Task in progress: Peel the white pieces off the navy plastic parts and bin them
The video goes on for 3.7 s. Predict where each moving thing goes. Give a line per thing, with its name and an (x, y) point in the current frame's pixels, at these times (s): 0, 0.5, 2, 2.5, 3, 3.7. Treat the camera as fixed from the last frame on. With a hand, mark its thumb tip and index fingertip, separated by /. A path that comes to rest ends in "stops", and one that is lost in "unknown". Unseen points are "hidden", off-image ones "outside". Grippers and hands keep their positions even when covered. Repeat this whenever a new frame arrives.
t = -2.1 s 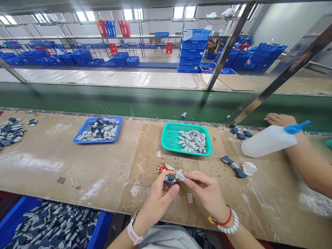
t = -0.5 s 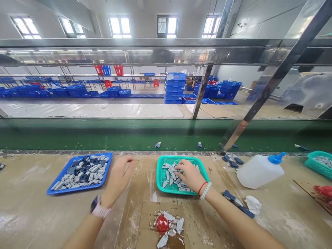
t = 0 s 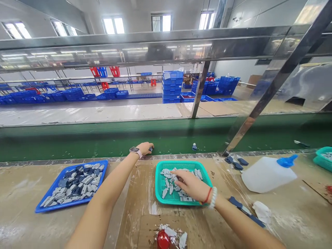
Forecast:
navy plastic part: (150, 149) (127, 165) outside hidden hidden hidden
white plastic piece: hidden (210, 239) outside hidden hidden hidden
navy plastic part: (195, 147) (195, 147) (195, 147) (195, 147) (195, 147) (141, 168)
left hand: (153, 150)/(152, 148) (134, 162)/(133, 163) outside unknown
right hand: (176, 181)/(171, 174) (211, 244)/(204, 231) outside (170, 167)/(172, 169) (172, 171)/(175, 176) outside

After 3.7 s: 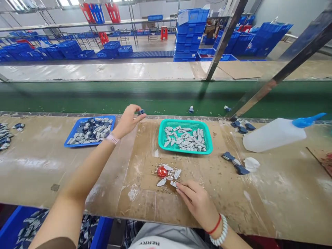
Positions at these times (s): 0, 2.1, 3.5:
navy plastic part: (191, 109) (191, 109) (128, 178)
left hand: (146, 114)/(142, 112) (83, 171)/(86, 168) (127, 179)/(130, 171)
right hand: (181, 189)/(174, 186) (171, 129)/(171, 129) (183, 189)/(178, 187)

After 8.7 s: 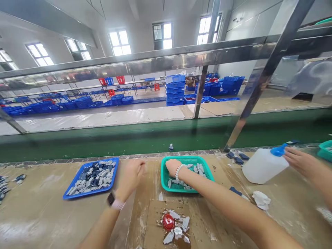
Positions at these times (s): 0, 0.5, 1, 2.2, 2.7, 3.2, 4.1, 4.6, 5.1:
navy plastic part: (171, 147) (165, 145) hidden (188, 240) hidden hidden hidden hidden hidden
white plastic piece: hidden hidden (192, 223) (197, 243) hidden hidden hidden hidden hidden
navy plastic part: hidden hidden hidden hidden hidden (220, 144) (204, 163) (129, 221) (130, 208)
white plastic piece: hidden hidden hidden hidden hidden (178, 176) (218, 244) (184, 236) (190, 227)

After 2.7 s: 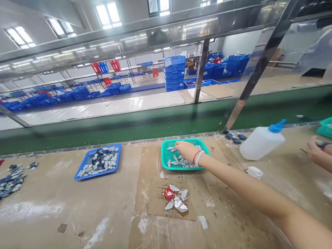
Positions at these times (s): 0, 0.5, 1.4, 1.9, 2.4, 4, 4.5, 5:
navy plastic part: hidden (216, 124) (200, 143) (132, 195) (133, 184) hidden hidden hidden
white plastic piece: hidden (176, 156) (209, 207) (181, 203) (186, 195) hidden hidden hidden
navy plastic part: hidden hidden (200, 127) (200, 127) (200, 127) (200, 127) (167, 133) (152, 133)
right hand: (176, 150)/(176, 150) (181, 155)/(178, 160) (213, 215)/(208, 206) (187, 209)/(183, 211) (190, 198)/(184, 195) (164, 151)/(165, 147) (165, 146)/(169, 150) (164, 141)/(164, 136)

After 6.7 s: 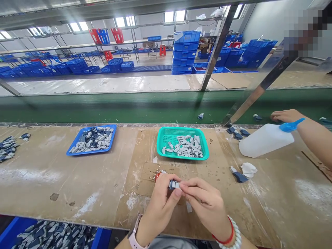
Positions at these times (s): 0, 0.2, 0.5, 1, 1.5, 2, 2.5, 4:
navy plastic part: (171, 185) (167, 191) hidden hidden hidden hidden hidden hidden
white plastic piece: (176, 185) (171, 190) hidden hidden hidden hidden hidden hidden
navy plastic part: (201, 116) (201, 116) (201, 116) (201, 116) (183, 116) (166, 116) (100, 204) (164, 205)
white plastic piece: hidden hidden hidden (166, 140) (196, 175) (191, 182) (171, 195) (170, 196)
left hand: (179, 188)/(181, 183) (172, 188)/(176, 192) unknown
right hand: (183, 192)/(177, 191) (180, 206)/(167, 203) (173, 148)/(176, 151) (162, 139)/(169, 143) (196, 176)/(193, 174) (196, 187)/(191, 184) (178, 199)/(173, 201) (180, 207)/(170, 209)

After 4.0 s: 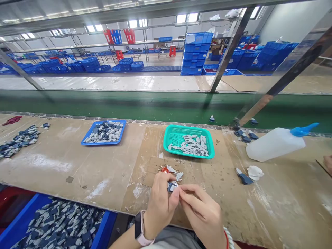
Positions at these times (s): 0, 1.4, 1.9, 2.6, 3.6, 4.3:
navy plastic part: (212, 118) (212, 118) (188, 109) (136, 163) (154, 183) (170, 180)
white plastic piece: hidden (182, 134) (197, 161) (204, 181) (178, 179) (174, 181)
left hand: (174, 186)/(176, 181) (154, 118)/(153, 116) (188, 114)/(187, 112) (124, 171)/(130, 167) (161, 184)/(163, 184) (174, 180)/(177, 182)
right hand: (184, 195)/(175, 194) (181, 127)/(184, 130) (199, 162)/(195, 161) (204, 184)/(203, 183) (181, 185)/(179, 182) (182, 192)/(171, 189)

